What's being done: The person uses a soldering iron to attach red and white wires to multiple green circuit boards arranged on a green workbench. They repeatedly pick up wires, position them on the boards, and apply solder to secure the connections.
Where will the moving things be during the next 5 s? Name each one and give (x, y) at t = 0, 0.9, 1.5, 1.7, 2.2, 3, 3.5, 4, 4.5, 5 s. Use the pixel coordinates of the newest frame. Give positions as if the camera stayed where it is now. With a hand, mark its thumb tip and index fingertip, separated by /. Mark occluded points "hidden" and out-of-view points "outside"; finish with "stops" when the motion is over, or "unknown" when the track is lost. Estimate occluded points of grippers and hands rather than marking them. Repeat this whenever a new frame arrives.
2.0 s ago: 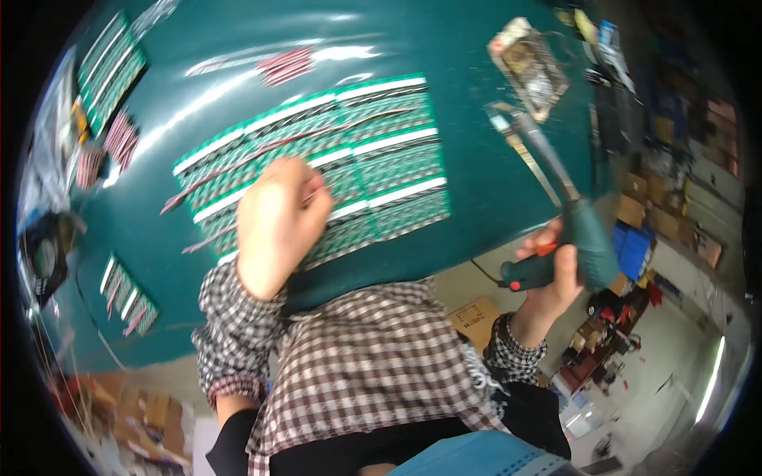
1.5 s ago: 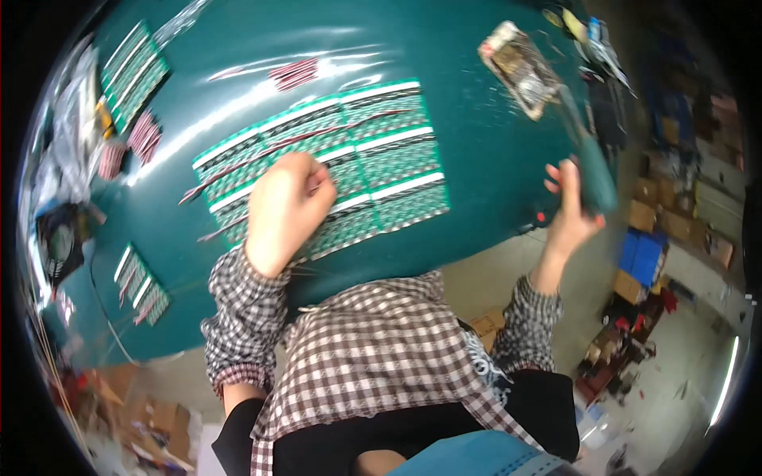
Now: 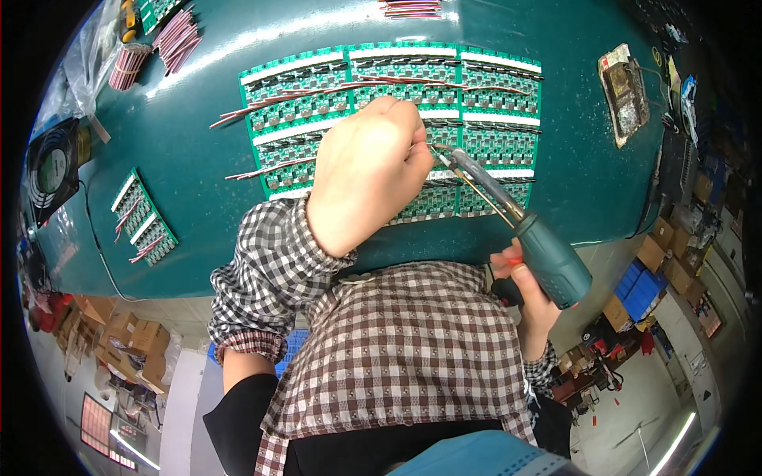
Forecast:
right hand: (508, 270)/(519, 238) (510, 271)/(523, 242) (512, 273)/(523, 243) (510, 272)/(520, 242) (513, 268)/(520, 238) (496, 274)/(518, 245) (489, 276)/(514, 249) (492, 277)/(518, 251) (499, 275)/(528, 241) (502, 272)/(523, 241)

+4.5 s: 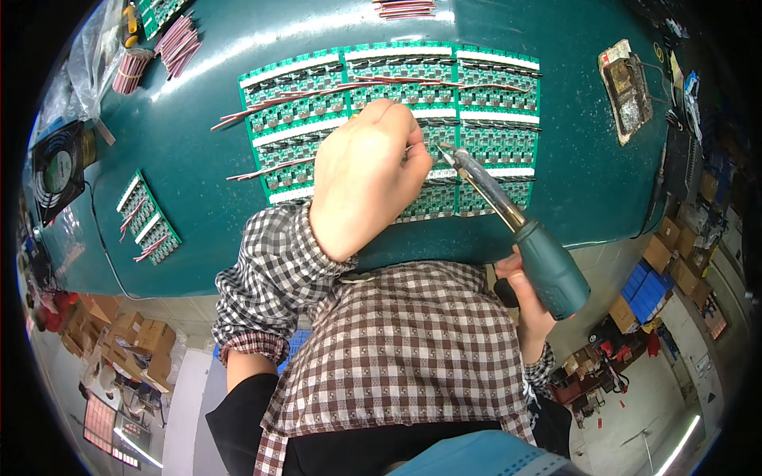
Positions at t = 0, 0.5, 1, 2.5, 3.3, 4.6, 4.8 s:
green soldering gun: (533, 238) (530, 236) (530, 236) (530, 238) (612, 189) (621, 199) (621, 196)
left hand: (410, 144)/(406, 142) (411, 146)/(405, 142) (410, 145)/(408, 143) (411, 145)/(408, 141) (408, 155)/(406, 148) (395, 186)/(432, 155) (397, 185)/(438, 155)
right hand: (499, 275)/(528, 240) (502, 272)/(524, 240) (510, 268)/(520, 239) (498, 274)/(520, 250) (619, 216)/(592, 192) (623, 227)/(599, 199) (622, 224)/(600, 199)

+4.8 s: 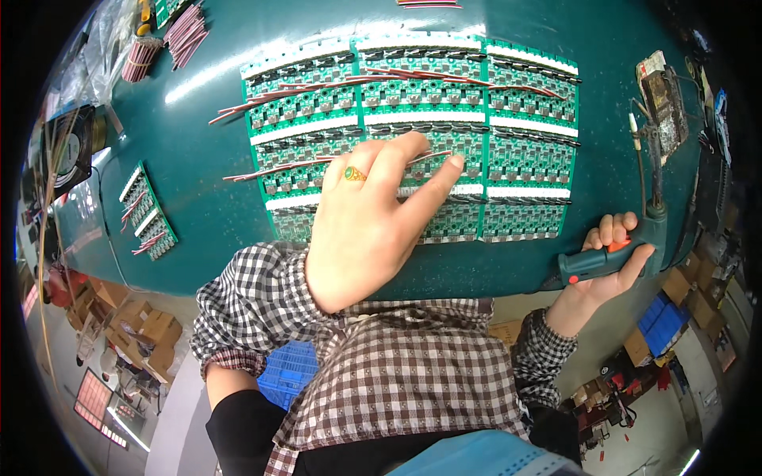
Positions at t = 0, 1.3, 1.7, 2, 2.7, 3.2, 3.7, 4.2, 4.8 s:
green soldering gun: (652, 220) (592, 265) (580, 267) (610, 251) (640, 242) (639, 265) (627, 260) (613, 255) (592, 253)
red and white wire: hidden outside outside outside outside (440, 140) (449, 147) stops
left hand: (409, 195)/(455, 164) (476, 180)/(488, 167) (469, 164)/(482, 165) (392, 143)/(398, 109) outside (426, 136)/(427, 125) (444, 145)/(439, 140) (451, 155)/(444, 148) (452, 155)/(445, 148)
right hand: (652, 251)/(630, 222) (573, 312)/(555, 263) (560, 313)/(545, 262) (599, 293)/(577, 254) (634, 275)/(614, 241) (623, 310)/(614, 249) (609, 304)/(605, 247) (598, 297)/(590, 255) (577, 292)/(573, 256)

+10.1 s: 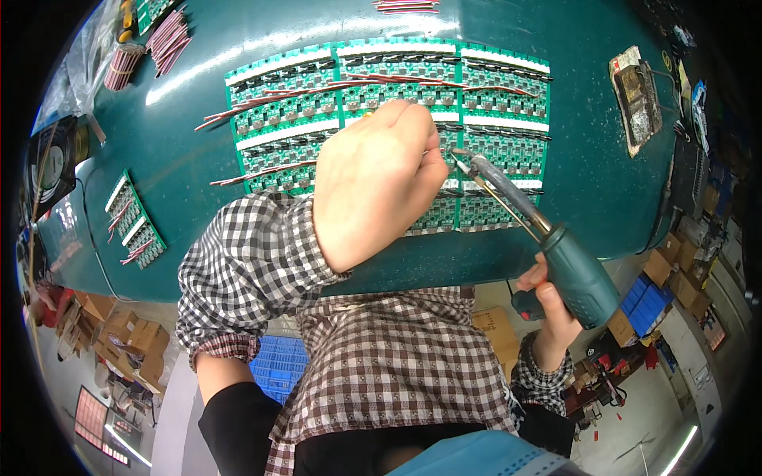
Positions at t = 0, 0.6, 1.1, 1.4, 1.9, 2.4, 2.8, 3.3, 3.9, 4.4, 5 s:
green soldering gun: (560, 244) (693, 319) (653, 217) (592, 255) (556, 250) (552, 249) (551, 247) (558, 254) (601, 240) (653, 234) (606, 234)
left hand: (422, 150)/(419, 144) (421, 151)/(416, 144) (420, 145)/(415, 139) (428, 146)/(424, 140) (427, 146)/(425, 142) (426, 147)/(426, 144) (426, 149)/(424, 144) (428, 152)/(424, 144) (425, 149)/(421, 142) (412, 148)/(409, 137) (460, 175)/(462, 150)
right hand: (539, 287)/(542, 249) (671, 306)/(674, 278) (643, 252)/(642, 237) (578, 290)/(574, 254) (531, 289)/(535, 253) (530, 285)/(532, 250) (527, 285)/(530, 250) (529, 291)/(535, 256) (587, 272)/(584, 245) (635, 243)/(635, 229) (601, 266)/(579, 228)

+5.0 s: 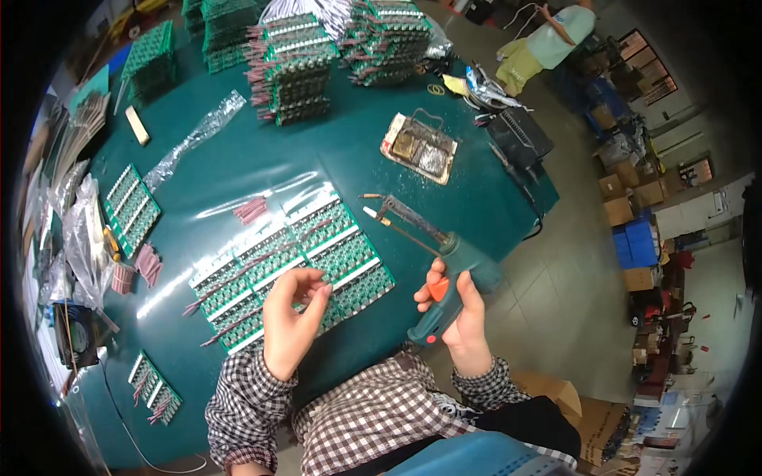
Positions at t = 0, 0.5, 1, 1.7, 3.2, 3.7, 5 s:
green soldering gun: (456, 251) (422, 268) (419, 273) (413, 283) (432, 268) (423, 272) (415, 279)
left hand: (325, 290)/(318, 276) (313, 282)/(310, 266) (290, 267)/(298, 258) (298, 265)/(304, 264) (291, 289)/(289, 284) (295, 287)/(293, 284) (300, 288)/(296, 286)
right hand: (468, 274)/(436, 266) (436, 294)/(404, 281) (434, 300)/(402, 294) (421, 308)/(397, 300) (438, 293)/(429, 279) (425, 296)/(421, 288) (414, 311)/(415, 293)

